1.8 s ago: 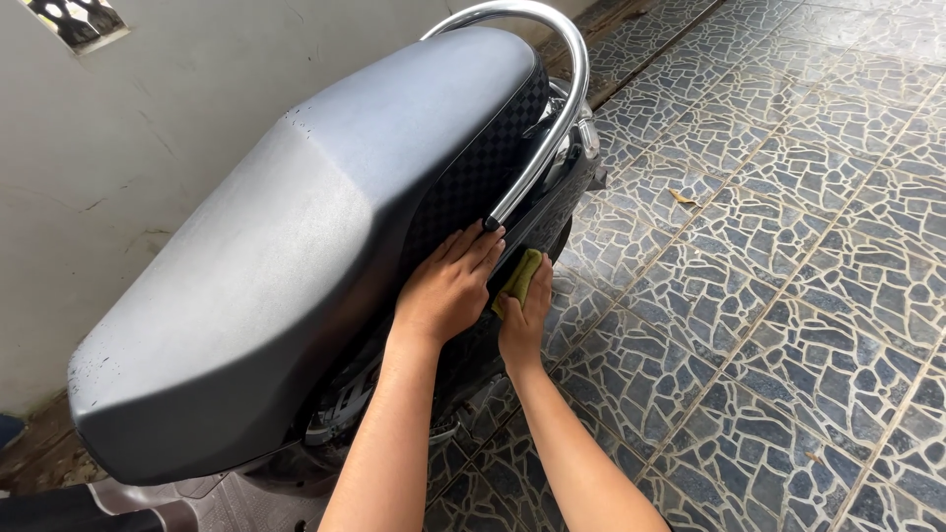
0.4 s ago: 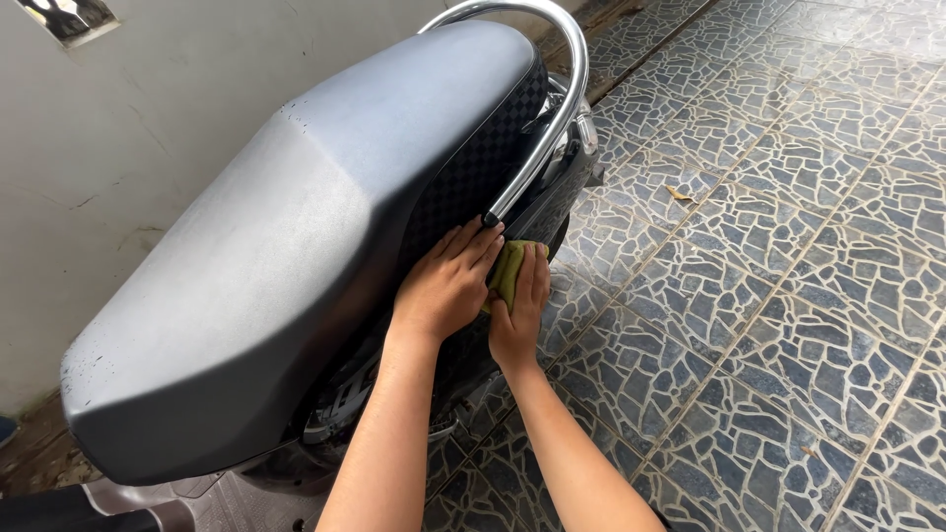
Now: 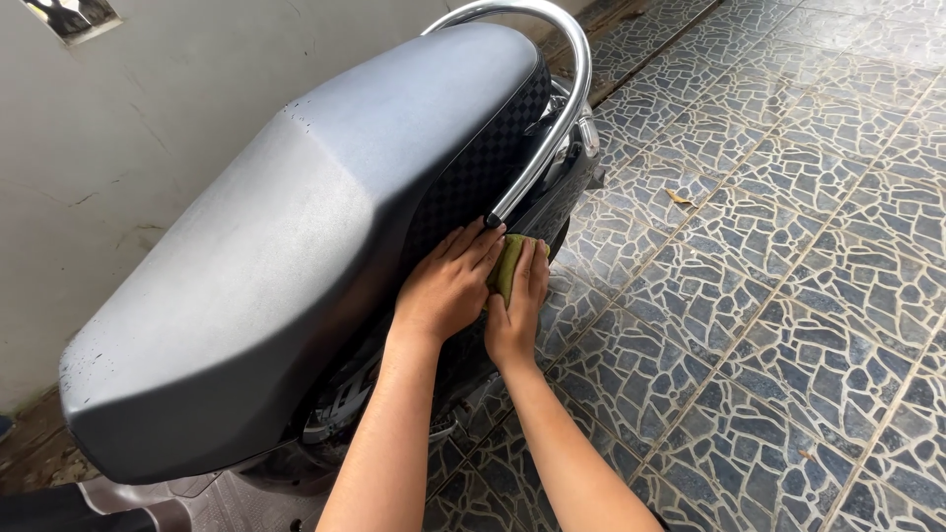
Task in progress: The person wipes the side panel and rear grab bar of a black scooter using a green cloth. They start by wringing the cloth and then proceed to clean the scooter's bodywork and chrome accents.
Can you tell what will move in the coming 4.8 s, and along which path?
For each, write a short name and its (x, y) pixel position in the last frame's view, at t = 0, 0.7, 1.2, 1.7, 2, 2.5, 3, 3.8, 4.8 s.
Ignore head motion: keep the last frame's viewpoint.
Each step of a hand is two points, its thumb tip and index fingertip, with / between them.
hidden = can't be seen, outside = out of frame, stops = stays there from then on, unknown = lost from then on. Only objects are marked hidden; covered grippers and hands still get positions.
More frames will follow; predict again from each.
right hand: (497, 290)/(531, 236) (512, 289)/(546, 242) (511, 290)/(548, 245) (510, 292)/(548, 247) (497, 289)/(536, 239) (499, 288)/(538, 239) (497, 293)/(529, 239) (505, 293)/(544, 248) (505, 290)/(545, 243)

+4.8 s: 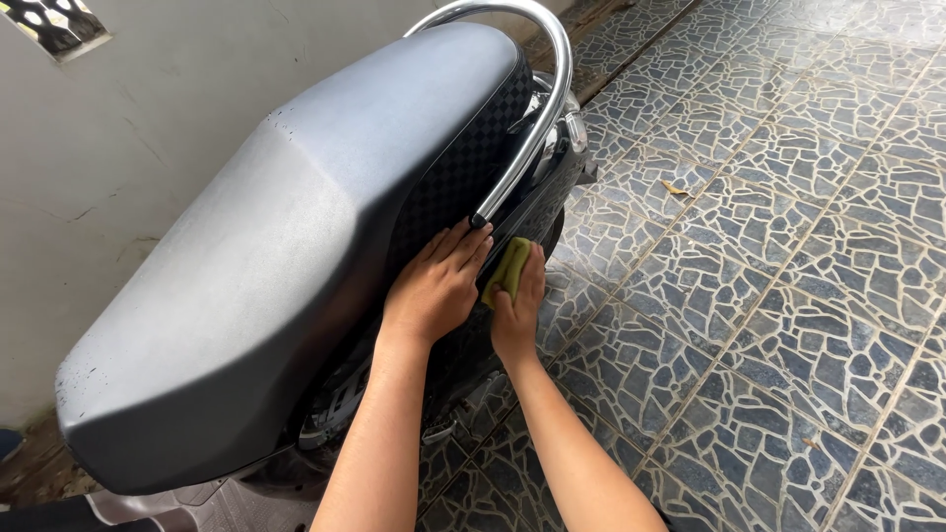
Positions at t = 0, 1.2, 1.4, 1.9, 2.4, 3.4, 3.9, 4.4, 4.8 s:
right hand: (494, 290)/(533, 242) (511, 285)/(546, 247) (485, 288)/(515, 234) (485, 293)/(512, 235) (486, 288)/(517, 230) (491, 288)/(519, 234) (489, 290)/(513, 233) (484, 293)/(522, 240) (485, 289)/(529, 245)

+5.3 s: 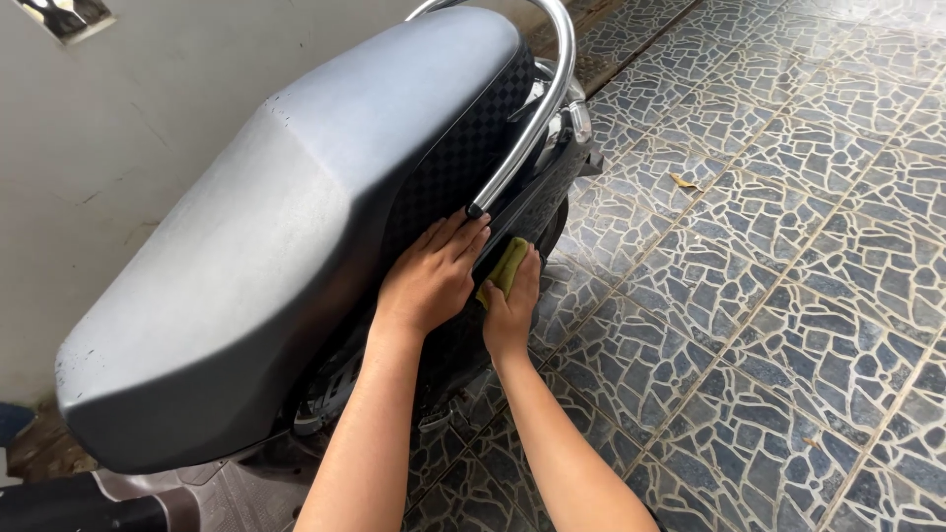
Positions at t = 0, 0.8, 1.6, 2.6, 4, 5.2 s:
left hand: (467, 263)/(484, 232) (459, 272)/(481, 232) (464, 269)/(486, 230) (461, 279)/(485, 232) (469, 285)/(486, 237) (461, 277)/(485, 236)

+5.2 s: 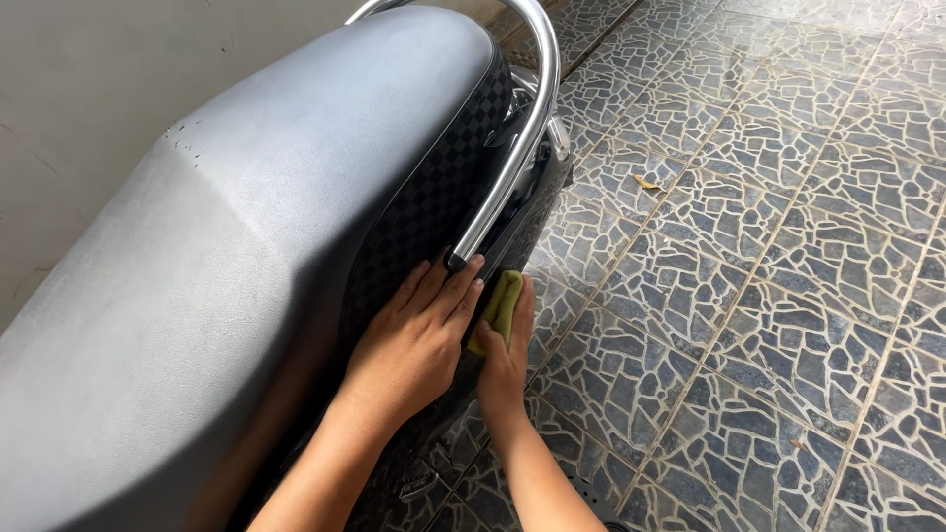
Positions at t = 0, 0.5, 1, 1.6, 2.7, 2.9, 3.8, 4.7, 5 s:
left hand: (450, 334)/(477, 283) (457, 336)/(478, 282) (454, 331)/(479, 287) (452, 329)/(481, 282) (455, 314)/(487, 268) stops
right hand: (483, 324)/(532, 277) (483, 327)/(527, 281) (485, 325)/(521, 279) (492, 324)/(530, 282) (490, 325)/(527, 279) (471, 331)/(509, 278) (471, 335)/(513, 276) (476, 338)/(512, 277) (486, 334)/(528, 281)

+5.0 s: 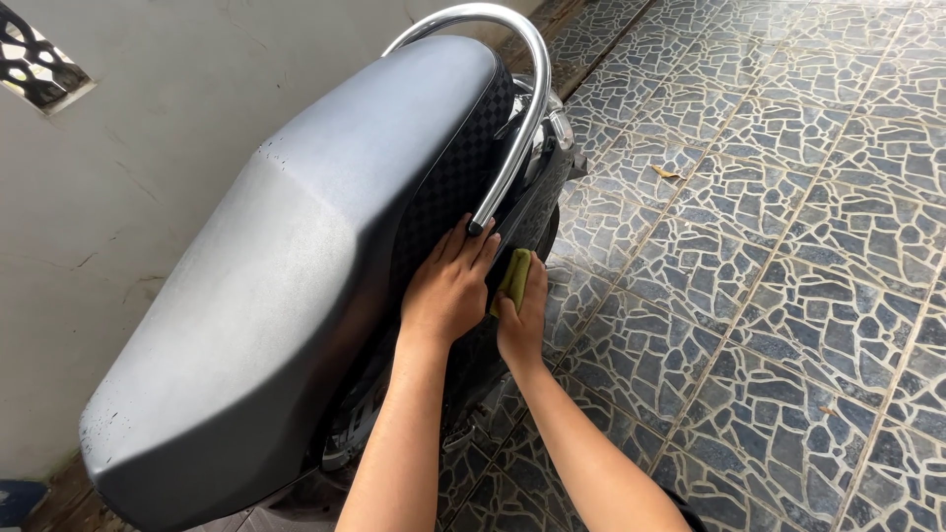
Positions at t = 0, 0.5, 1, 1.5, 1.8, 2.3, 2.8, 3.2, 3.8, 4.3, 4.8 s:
right hand: (501, 295)/(534, 249) (496, 299)/(524, 248) (494, 300)/(517, 246) (496, 300)/(515, 246) (501, 299)/(527, 247) (502, 294)/(517, 243) (499, 295)/(513, 241) (496, 295)/(516, 239) (505, 298)/(529, 246) (504, 293)/(532, 244) (502, 297)/(524, 242)

